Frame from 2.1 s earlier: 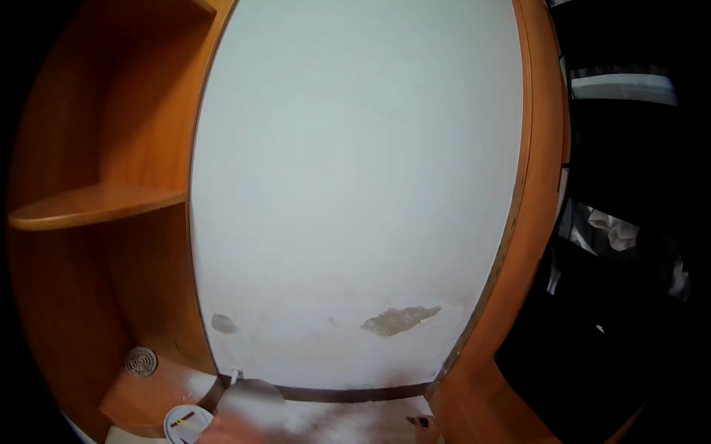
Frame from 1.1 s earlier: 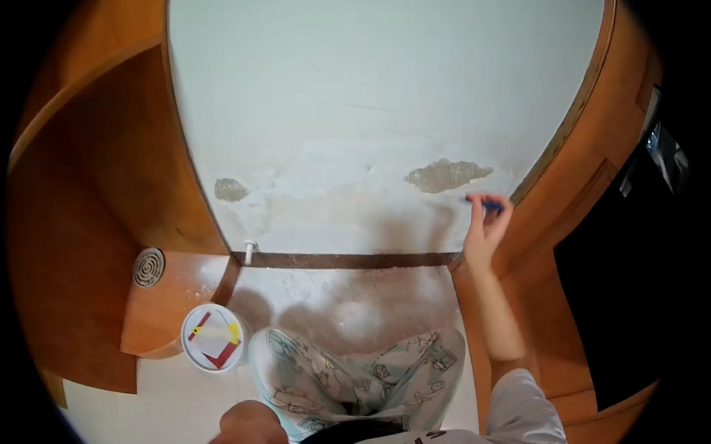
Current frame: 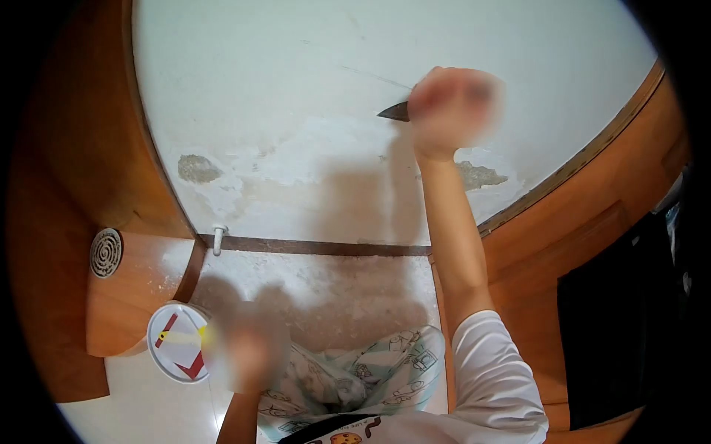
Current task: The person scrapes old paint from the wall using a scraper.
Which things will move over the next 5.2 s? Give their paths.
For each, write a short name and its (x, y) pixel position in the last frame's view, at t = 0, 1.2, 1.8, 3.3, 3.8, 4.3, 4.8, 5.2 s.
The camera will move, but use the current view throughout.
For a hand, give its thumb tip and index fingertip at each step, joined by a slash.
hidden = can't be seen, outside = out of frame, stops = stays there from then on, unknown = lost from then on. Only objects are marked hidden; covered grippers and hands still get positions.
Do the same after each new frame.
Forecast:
metal scraper with blue handle: (409, 111) hidden (391, 125) (396, 123) (415, 226) (425, 324) (406, 311) (399, 313)
left hand: (263, 335)/(254, 324) (267, 340)/(255, 329) (265, 335)/(256, 322) (266, 340)/(256, 333) (264, 334)/(255, 331) (259, 344)/(250, 337) (266, 346)/(253, 339) (268, 348)/(255, 342)
right hand: (464, 77)/(458, 84) (462, 106)/(461, 110) (450, 76)/(445, 89) (427, 75)/(428, 81) (400, 217)/(404, 220) (430, 318)/(431, 315) (426, 305)/(423, 305) (416, 303)/(415, 302)

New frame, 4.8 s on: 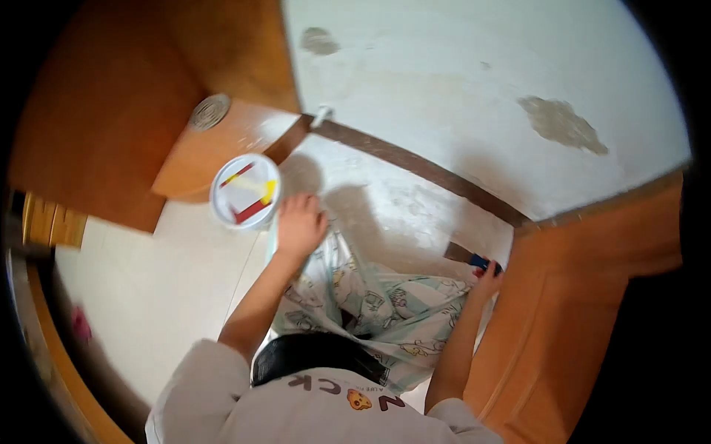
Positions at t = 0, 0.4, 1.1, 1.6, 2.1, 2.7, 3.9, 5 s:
metal scraper with blue handle: (472, 259) (464, 258) (460, 258) (458, 259) (459, 260) (457, 259) (474, 240) (407, 195)
translucent white plastic scraper card: (243, 191) (243, 191) (243, 179) (199, 178) (211, 177) (240, 192) (248, 187) (248, 187)
left hand: (321, 214)/(313, 202) (322, 213)/(313, 203) (238, 196)/(230, 183) (201, 193)/(203, 191) (202, 191)/(212, 184) (234, 211)/(229, 193) (320, 201)/(318, 184) (366, 241)/(362, 242)
right hand: (494, 260)/(490, 261) (485, 256)/(484, 255) (479, 256)/(479, 255) (477, 255)/(477, 254) (476, 255)/(476, 254) (475, 255)/(475, 255) (490, 242)/(493, 240) (408, 198)/(411, 194)

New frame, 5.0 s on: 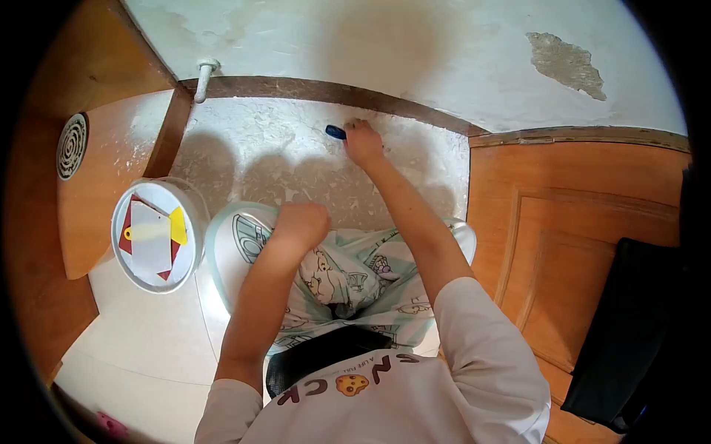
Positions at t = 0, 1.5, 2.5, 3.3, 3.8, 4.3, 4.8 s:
metal scraper with blue handle: (344, 134) (538, 198) (506, 202) (510, 128) (480, 121) (472, 167) (457, 162)
left hand: (323, 218)/(316, 218) (341, 289)/(318, 286) (384, 274)/(373, 268) (393, 221)/(389, 211) stops
right hand: (348, 138)/(349, 132) (552, 189)/(546, 176) (519, 199)/(517, 204) (514, 118)/(513, 123) (489, 113)/(486, 119) (482, 158)/(474, 156) (461, 156)/(457, 155)

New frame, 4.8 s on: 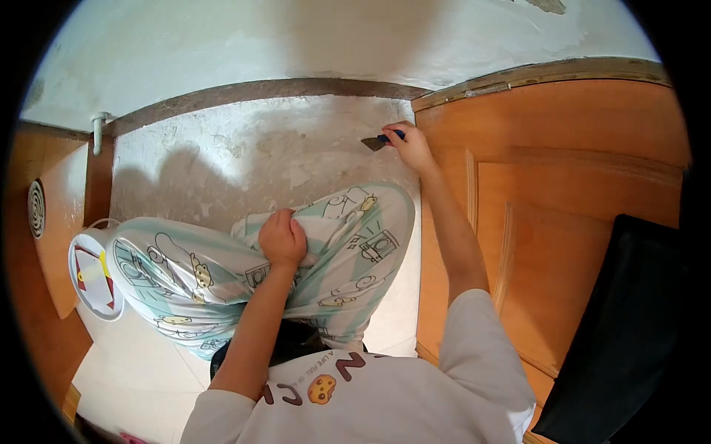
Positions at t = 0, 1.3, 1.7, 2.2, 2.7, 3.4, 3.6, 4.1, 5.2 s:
metal scraper with blue handle: (383, 139) (401, 82) (406, 94) (408, 89) (402, 100) (396, 93) (393, 92) (329, 96) (360, 76)
right hand: (387, 132)/(384, 130) (410, 96)/(411, 92) (409, 101)/(418, 106) (414, 94)/(421, 100) (402, 107)/(408, 113) (405, 102)/(411, 105) (401, 103)/(408, 106) (333, 108)/(340, 106) (373, 90)/(374, 84)

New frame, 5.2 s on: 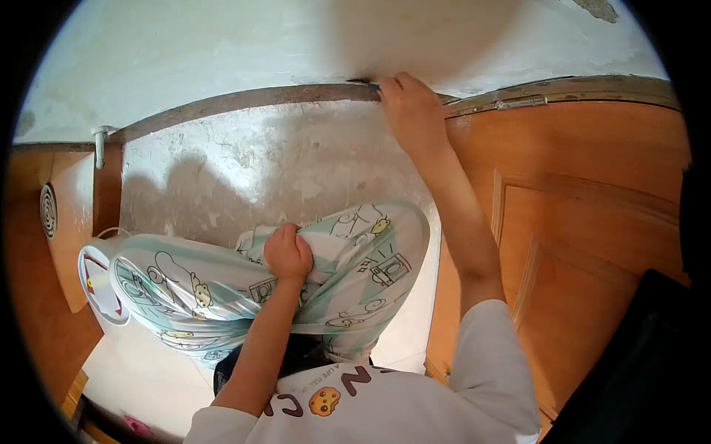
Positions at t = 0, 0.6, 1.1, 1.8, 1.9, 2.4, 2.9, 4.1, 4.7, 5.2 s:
metal scraper with blue handle: (373, 83) (387, 89) (396, 91) (405, 91) (400, 94) (408, 118) (430, 119) hidden hidden (405, 91)
right hand: (389, 100)/(390, 93) (405, 108)/(406, 104) (411, 108)/(413, 103) (417, 114)/(417, 109) (411, 107)/(412, 103) (411, 113)/(418, 110) (446, 126)/(440, 127) (394, 124)/(399, 115) (419, 104)/(414, 91) (408, 111)/(409, 107)

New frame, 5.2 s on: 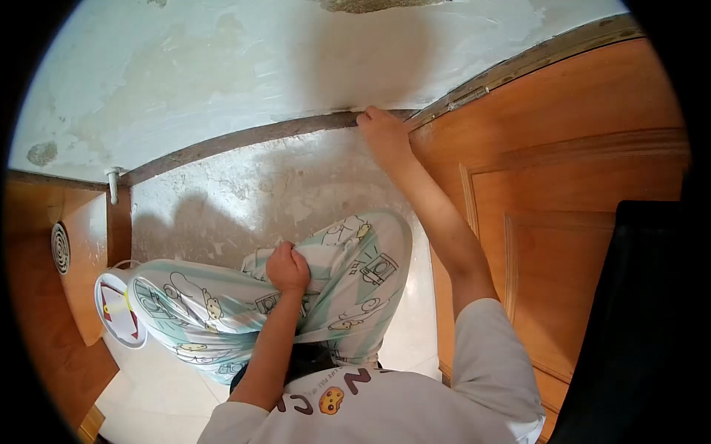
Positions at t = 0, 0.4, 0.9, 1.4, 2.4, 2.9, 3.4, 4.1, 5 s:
metal scraper with blue handle: (361, 113) (341, 122) (405, 135) (470, 101) (624, 43) (596, 38) (593, 36) (559, 39) hidden
right hand: (366, 129)/(366, 126) (354, 127)/(354, 125) (411, 139)/(411, 135) (479, 115)/(484, 105) unknown

